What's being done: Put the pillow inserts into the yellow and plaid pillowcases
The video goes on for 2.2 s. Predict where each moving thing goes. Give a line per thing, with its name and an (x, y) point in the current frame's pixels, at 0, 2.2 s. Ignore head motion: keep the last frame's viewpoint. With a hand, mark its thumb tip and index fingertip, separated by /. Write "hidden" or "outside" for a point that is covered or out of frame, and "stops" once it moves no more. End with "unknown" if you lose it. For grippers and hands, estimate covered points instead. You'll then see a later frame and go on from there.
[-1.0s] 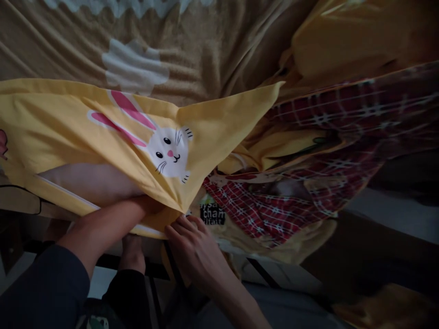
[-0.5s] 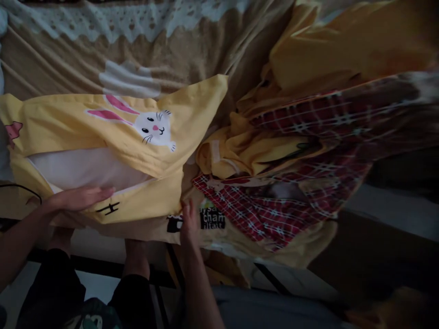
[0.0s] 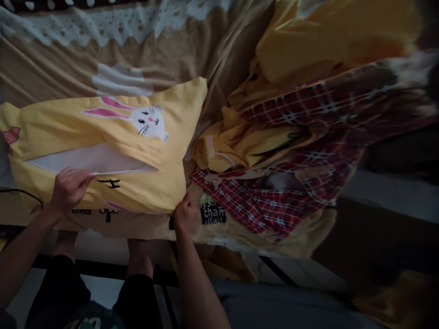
pillow in yellow bunny pillowcase: (103, 154) (98, 197)
left hand: (95, 180)/(94, 184) (68, 215)/(63, 216)
right hand: (185, 193)/(174, 196) (117, 270)/(116, 259)

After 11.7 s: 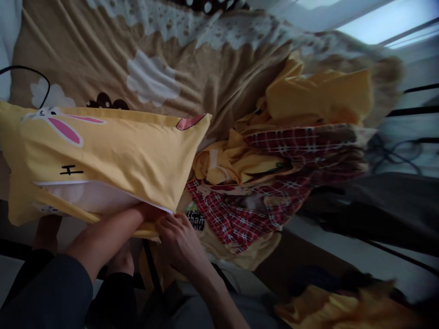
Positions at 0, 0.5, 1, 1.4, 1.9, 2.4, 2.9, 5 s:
pillow in yellow bunny pillowcase: (103, 164) (100, 166) (102, 164) (104, 182) (109, 179) (105, 179) (104, 179) hidden
right hand: (158, 231)/(155, 239) (172, 196)/(163, 196) (181, 177)/(169, 182) (186, 206)/(177, 207) (103, 161)/(107, 144) (137, 154)/(134, 146) (191, 162)/(189, 156) unknown

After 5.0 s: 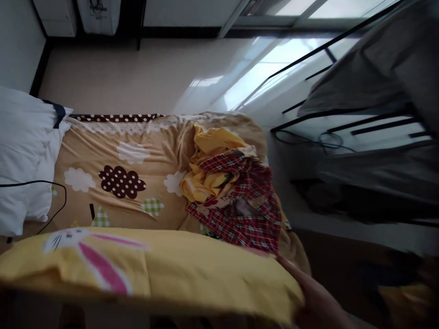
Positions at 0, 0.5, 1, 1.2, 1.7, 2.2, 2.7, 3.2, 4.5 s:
pillow in yellow bunny pillowcase: hidden (129, 225) (133, 223) (134, 223) (134, 228) (136, 225) (136, 227) stops
black cable: (47, 182) (47, 182) (34, 181) (47, 169) stops

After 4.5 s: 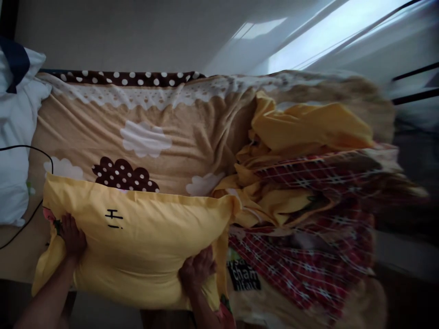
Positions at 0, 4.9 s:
pillow in yellow bunny pillowcase: (136, 245) (123, 244)
left hand: (80, 227)/(71, 214) (77, 192)/(78, 183)
right hand: (191, 256)/(205, 244) (140, 197)/(138, 191)

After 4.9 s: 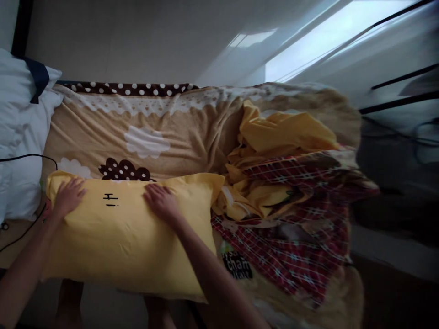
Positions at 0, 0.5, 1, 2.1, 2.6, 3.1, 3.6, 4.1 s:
left hand: (87, 190)/(87, 182) (77, 191)/(78, 183) (74, 194)/(71, 183) (51, 243)/(52, 238) (46, 249)/(51, 251) unknown
right hand: (143, 194)/(141, 190) (187, 195)/(185, 185) (172, 195)/(172, 187) unknown

